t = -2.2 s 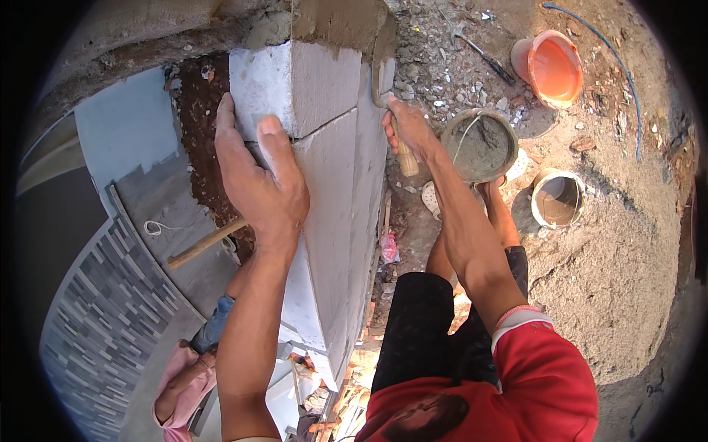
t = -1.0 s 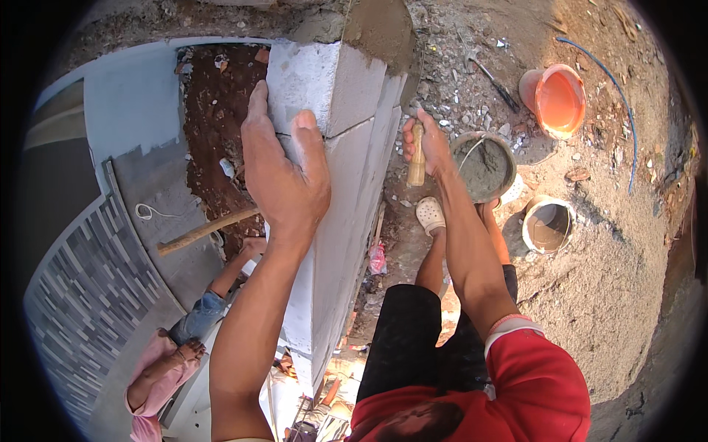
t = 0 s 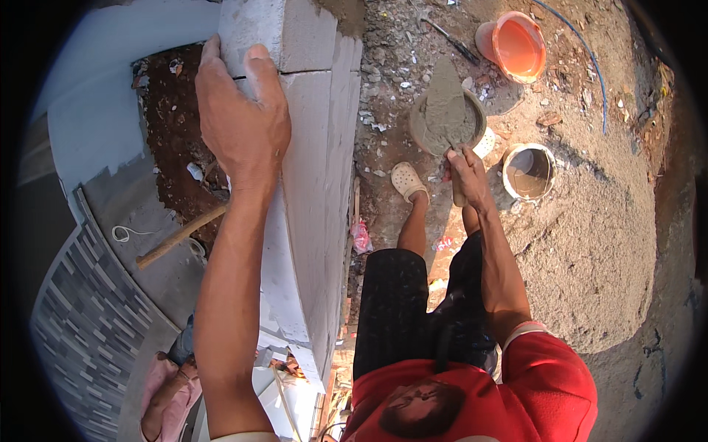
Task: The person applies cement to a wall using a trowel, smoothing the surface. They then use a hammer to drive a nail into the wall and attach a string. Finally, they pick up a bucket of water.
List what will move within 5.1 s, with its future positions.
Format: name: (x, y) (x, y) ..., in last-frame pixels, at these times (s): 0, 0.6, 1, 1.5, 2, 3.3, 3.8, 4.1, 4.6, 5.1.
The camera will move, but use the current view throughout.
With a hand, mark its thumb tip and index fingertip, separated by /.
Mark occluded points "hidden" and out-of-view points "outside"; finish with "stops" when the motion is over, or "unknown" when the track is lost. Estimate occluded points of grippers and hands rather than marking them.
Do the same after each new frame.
mason's trowel with wooden handle: (448, 127) (455, 139) (448, 135) (463, 138) (484, 69) (355, 47) (468, 144) (458, 147) (464, 142) (446, 78)
left hand: (263, 49)/(214, 41) (248, 48)/(197, 48) (235, 53)/(192, 57) (233, 58)/(192, 56) (237, 68)/(194, 65) (247, 78)/(203, 66) (240, 66)/(198, 62) (232, 57)/(196, 56) (225, 60)/(190, 58) (232, 67)/(189, 65)
right hand: (450, 152)/(445, 159) (458, 163)/(463, 159) (450, 144)/(458, 149) (478, 158)/(477, 152) (439, 89)/(452, 83) (362, 47)/(355, 67) (469, 163)/(475, 173) (463, 157)/(469, 164) (473, 156)/(475, 157) (432, 109)/(430, 96)

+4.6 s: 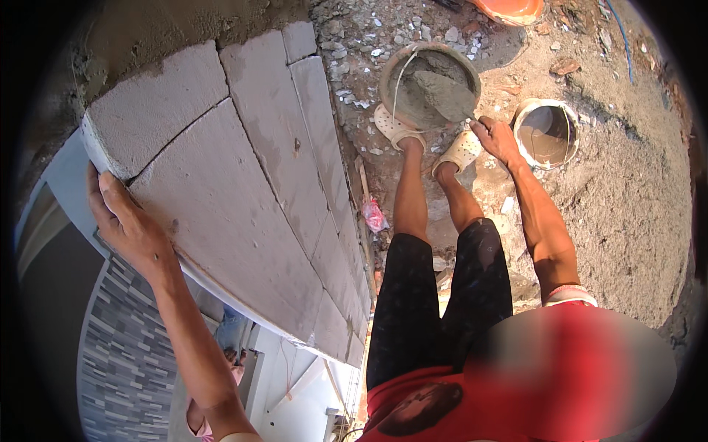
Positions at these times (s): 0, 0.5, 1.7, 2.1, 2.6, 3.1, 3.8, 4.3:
mason's trowel with wooden handle: (458, 107) (404, 39) (293, 68) (308, 52) (297, 60) (300, 30) (311, 101) (470, 99)
left hand: (105, 178)/(100, 162) (113, 179)/(102, 168) (115, 193)/(102, 178) (114, 187)/(100, 175) (113, 190)/(100, 177) (118, 190)/(101, 175) (154, 152)/(121, 147) (158, 132)/(127, 129)
right hand: (470, 123)/(475, 123) (390, 84)/(390, 67) (303, 75)/(305, 100) (320, 54)/(322, 78) (308, 65)/(307, 88) (308, 28)/(306, 48) (334, 108)/(338, 132) (462, 141)/(466, 131)

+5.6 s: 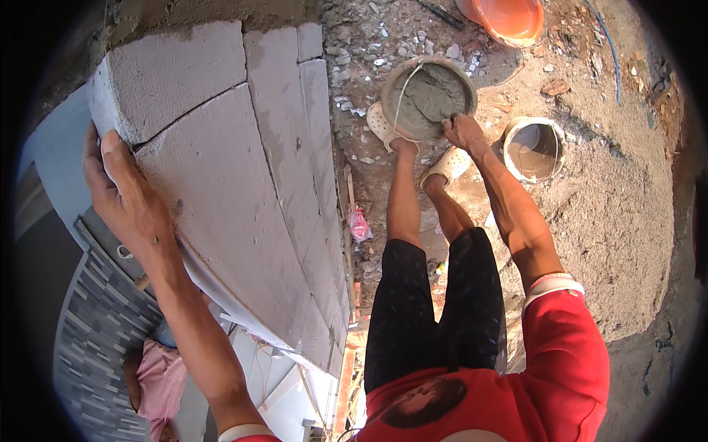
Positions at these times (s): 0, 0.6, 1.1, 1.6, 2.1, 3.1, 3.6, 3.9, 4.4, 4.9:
mason's trowel with wooden handle: (440, 119) (448, 122) (458, 122) (406, 48) (353, 37) (336, 60) (305, 52) (428, 111) (441, 126) (441, 125)
left hand: (109, 136)/(101, 129) (100, 145)/(95, 131) (106, 146)/(96, 136) (110, 153)/(98, 140) (111, 157)/(95, 147) (125, 152)/(103, 141) (124, 145)/(104, 136) (114, 138)/(101, 132) (102, 142)/(95, 134) (116, 165)/(88, 156)
right hand: (446, 123)/(452, 122) (453, 134)/(461, 135) (469, 140)/(473, 139) (383, 84)/(388, 69) (345, 65)/(354, 59) (340, 64)/(332, 88) (316, 55)/(313, 81) (423, 147)/(425, 150) (444, 136)/(451, 146) (450, 151)/(448, 148)

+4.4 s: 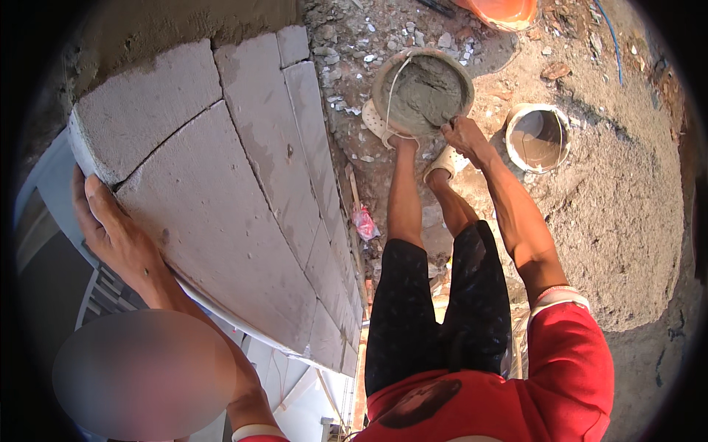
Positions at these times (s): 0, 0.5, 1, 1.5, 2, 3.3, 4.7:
mason's trowel with wooden handle: (439, 119) (438, 119) (392, 32) (355, 23) (316, 50) (298, 64) (432, 109)
left hand: (88, 183)/(85, 169) (102, 205)/(78, 195) (136, 194)/(88, 190) (145, 200)/(90, 191) (145, 222)/(97, 213) (149, 197)/(92, 187) (142, 157)/(92, 159)
right hand: (443, 129)/(451, 139) (448, 146)/(447, 142) (362, 59)/(372, 50) (343, 53)/(345, 51) (325, 51)/(323, 70) (315, 65)/(313, 89) (434, 116)/(445, 119)

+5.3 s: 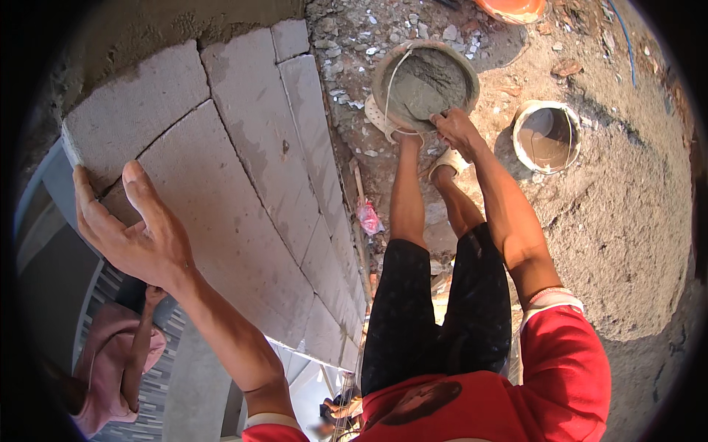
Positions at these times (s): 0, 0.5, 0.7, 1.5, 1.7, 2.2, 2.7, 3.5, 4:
mason's trowel with wooden handle: (427, 108) (433, 108) (444, 114) (371, 13) (351, 16) (331, 17) (315, 13) (339, 4) (315, 18)
left hand: (128, 160)/(81, 167) (127, 165)/(82, 167) (126, 166)/(81, 169) (137, 185)/(87, 180) (137, 190)/(84, 183) (139, 195)/(85, 187) (138, 195)/(86, 186) (139, 197)/(84, 191) (137, 202)/(84, 196)
right hand: (432, 116)/(439, 131) (438, 117)/(443, 121) (457, 130)/(464, 134) (349, 49)/(362, 39) (324, 39)/(345, 25) (328, 27)/(342, 31) (321, 33)/(329, 34) (329, 34)/(340, 30) (322, 13)/(323, 33)

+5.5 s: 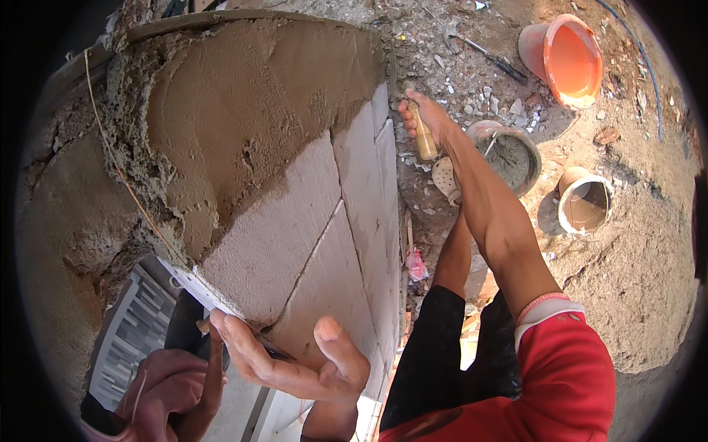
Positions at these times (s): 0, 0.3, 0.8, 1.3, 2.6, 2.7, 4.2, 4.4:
mason's trowel with wooden handle: (398, 94) (384, 102) (384, 93) (352, 174) (647, 241) (649, 240) (548, 216) (539, 233)
left hand: (323, 325)/(223, 321) (319, 324)/(222, 318) (317, 317)/(229, 316) (321, 298)/(242, 294) (408, 337)/(386, 331) (405, 335)/(385, 330) (431, 335)/(437, 327) (468, 332)/(471, 334)
right hand: (404, 89)/(401, 108) (392, 99)/(391, 122) (396, 91)/(392, 116) (377, 169)/(377, 207) (639, 254)/(638, 253) (641, 255)/(639, 253) (587, 237)/(576, 209) (573, 261)/(568, 227)

